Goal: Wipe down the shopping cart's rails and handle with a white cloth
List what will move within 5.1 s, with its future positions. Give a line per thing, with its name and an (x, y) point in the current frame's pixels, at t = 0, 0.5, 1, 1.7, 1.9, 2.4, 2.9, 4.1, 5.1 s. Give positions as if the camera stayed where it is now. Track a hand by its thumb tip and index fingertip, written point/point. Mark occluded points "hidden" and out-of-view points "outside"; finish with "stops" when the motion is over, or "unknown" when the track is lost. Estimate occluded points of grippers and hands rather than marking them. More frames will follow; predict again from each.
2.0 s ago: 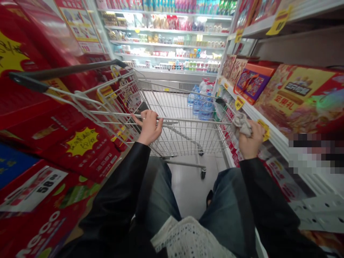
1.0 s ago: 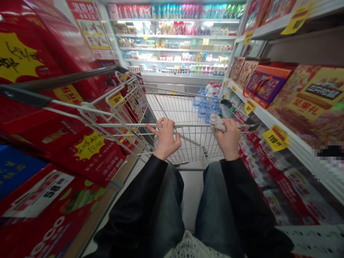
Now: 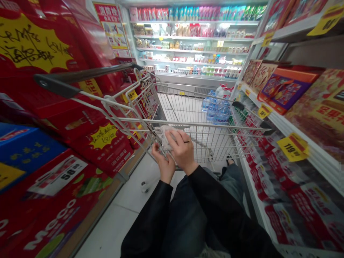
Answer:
white cloth: (166, 138) (170, 137) (173, 145) (178, 138) (178, 146) (190, 149) (220, 134) (250, 141) (275, 148)
left hand: (169, 154)/(155, 144) (172, 152)/(159, 142) (170, 158)/(162, 144) (169, 155)/(162, 144) (171, 154)/(163, 145) (174, 154)/(164, 143) (178, 149)/(163, 143) (161, 144)/(147, 138) (163, 144)/(149, 138)
right hand: (173, 145)/(165, 135) (173, 145)/(165, 137) (176, 150)/(169, 142) (185, 147)/(177, 139) (185, 151)/(176, 146) (198, 153)/(188, 145) (221, 138)/(223, 130) (252, 146)/(254, 139) (274, 146)/(276, 146)

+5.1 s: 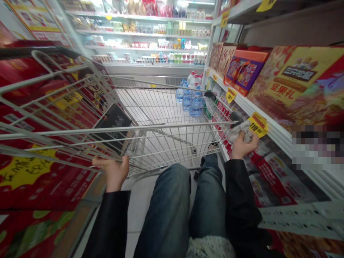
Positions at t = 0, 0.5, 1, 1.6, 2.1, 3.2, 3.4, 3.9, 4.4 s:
white cloth: (242, 133) (137, 151) (231, 132) (173, 143) (204, 134) (228, 128) (224, 129) (141, 158) (201, 131)
left hand: (125, 156)/(102, 154) (135, 158)/(111, 156) unknown
right hand: (241, 132)/(243, 131) (150, 158)/(141, 152) (231, 132)/(233, 132) (177, 150)/(172, 148) (208, 137)/(209, 133) (229, 128)/(231, 127) (221, 128)/(224, 128) (150, 161)/(140, 156) (199, 131)/(206, 128)

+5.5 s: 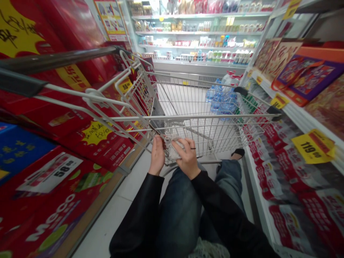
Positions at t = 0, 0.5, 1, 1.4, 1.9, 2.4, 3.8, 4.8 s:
white cloth: (174, 145) (183, 155) (189, 155) (191, 153) (244, 147) (199, 150) (205, 147) (289, 154)
right hand: (182, 152)/(172, 142) (189, 157)/(177, 150) (194, 154)/(184, 154) (193, 153)/(185, 150) (241, 148)/(245, 143) (203, 154)/(194, 148) (206, 149)/(205, 143) (283, 153)/(293, 150)

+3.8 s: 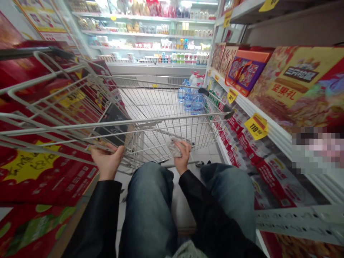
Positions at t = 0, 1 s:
white cloth: (176, 148) (241, 137)
left hand: (124, 144)/(106, 144) (122, 141)/(100, 137)
right hand: (177, 150)/(174, 144) (237, 138)/(243, 134)

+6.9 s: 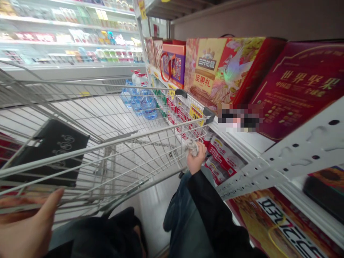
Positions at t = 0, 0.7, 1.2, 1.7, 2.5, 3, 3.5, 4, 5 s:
white cloth: (191, 148) (203, 137) (202, 136) (182, 146) (192, 141) (200, 129) (200, 134) (195, 136) (195, 139)
metal wire shopping cart: hidden hidden (117, 131) (120, 127) (120, 123) (119, 123) (117, 123) (120, 123) (121, 124)
right hand: (192, 149)/(193, 144) (203, 142)/(206, 136) (201, 139)/(202, 134) (183, 150)/(181, 142) (194, 138)/(194, 139) (202, 128)/(204, 127) (200, 131)/(202, 131) (197, 134)/(199, 134) (198, 134)/(200, 134)

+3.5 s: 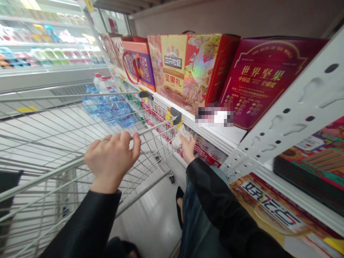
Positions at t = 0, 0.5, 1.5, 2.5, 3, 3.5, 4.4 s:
white cloth: (181, 138) (177, 140) (177, 144) (176, 134) (176, 145) (176, 142) (177, 136)
metal wire shopping cart: (62, 155) (67, 153) (68, 154) (66, 159) (64, 158) (69, 156) (65, 156)
right hand: (180, 134)/(182, 134) (178, 138)/(180, 137) (178, 138)/(181, 137) (178, 131)/(181, 130) (179, 141)/(182, 141) (178, 141)/(180, 141) (178, 133)/(182, 132)

